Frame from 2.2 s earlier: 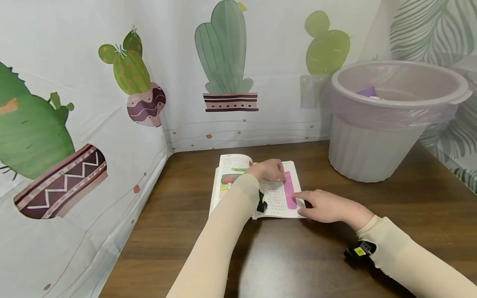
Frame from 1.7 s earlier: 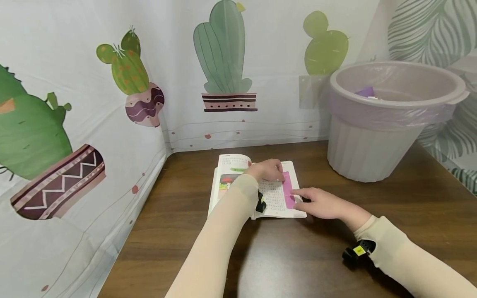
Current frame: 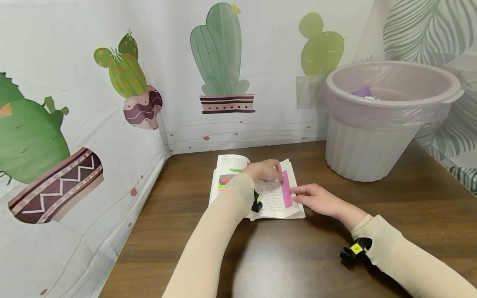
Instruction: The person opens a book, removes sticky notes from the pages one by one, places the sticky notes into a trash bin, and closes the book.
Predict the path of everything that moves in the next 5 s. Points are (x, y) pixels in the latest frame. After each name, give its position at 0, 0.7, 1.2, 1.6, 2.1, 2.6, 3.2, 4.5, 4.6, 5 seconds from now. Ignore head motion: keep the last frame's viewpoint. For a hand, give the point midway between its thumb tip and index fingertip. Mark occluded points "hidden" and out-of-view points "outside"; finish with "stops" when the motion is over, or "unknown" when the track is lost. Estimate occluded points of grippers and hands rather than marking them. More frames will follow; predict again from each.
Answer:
left hand: (276, 177) (255, 162) (227, 170) (224, 175) (225, 176) (226, 175) (224, 174) (221, 170) stops
right hand: (285, 193) (285, 194) (284, 194) (285, 193) (287, 188) (279, 179) (252, 182) (241, 200) (241, 201) (242, 205)

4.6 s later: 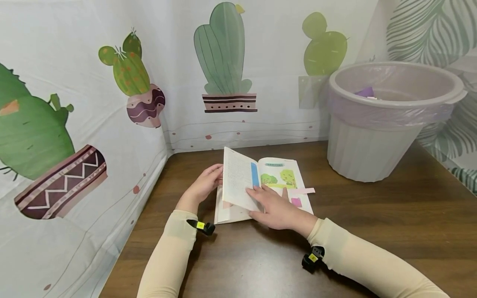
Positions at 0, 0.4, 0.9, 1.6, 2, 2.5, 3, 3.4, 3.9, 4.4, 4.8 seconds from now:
left hand: (221, 168) (220, 168) (220, 183) (235, 187) (255, 183) (268, 177) (284, 183) (286, 182) (286, 182) stops
right hand: (243, 200) (244, 204) (250, 203) (265, 182) (271, 175) (279, 170) (291, 168) (301, 177) (306, 187) (306, 189) (300, 188)

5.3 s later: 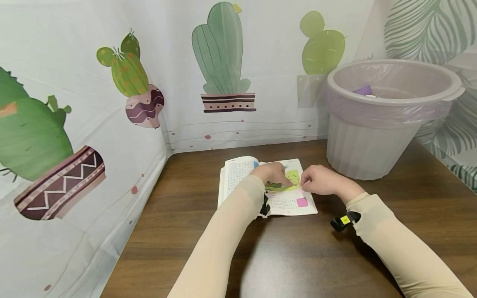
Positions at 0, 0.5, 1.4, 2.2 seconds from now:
pale pink sticky note strip: (300, 190) (298, 193) (302, 174) hidden
right hand: (297, 188) (295, 191) (299, 167) unknown

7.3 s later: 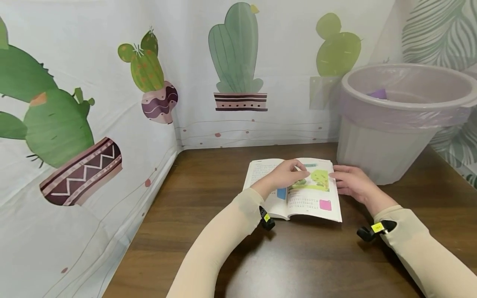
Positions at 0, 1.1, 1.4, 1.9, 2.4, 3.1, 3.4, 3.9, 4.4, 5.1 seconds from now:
purple paperback book: (289, 190) (277, 186) (270, 184) (266, 185) (272, 189) (276, 189) (276, 190) (278, 187) (278, 186) (288, 186)
left hand: (302, 173) (275, 162) (259, 155) (245, 166) (250, 170) (264, 173) (265, 176) (266, 177) (268, 179) (269, 177)
right hand: (324, 170) (279, 149) (262, 160) (259, 193) (267, 194) (285, 182) (288, 180) (292, 169) (289, 174) (296, 173)

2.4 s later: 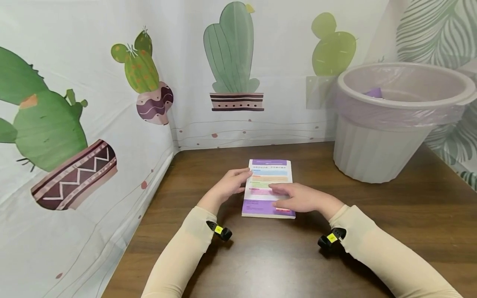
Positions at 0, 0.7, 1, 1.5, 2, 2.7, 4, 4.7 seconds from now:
purple paperback book: (269, 189) (273, 189) (273, 190) (275, 187) (275, 186) (286, 185) (296, 176) (284, 192)
left hand: (247, 171) (261, 173) (262, 176) (263, 177) (265, 179) (267, 177) (252, 165) (243, 160)
right hand: (265, 194) (282, 181) (285, 180) (289, 168) (287, 173) (293, 172) (282, 166) (254, 185)

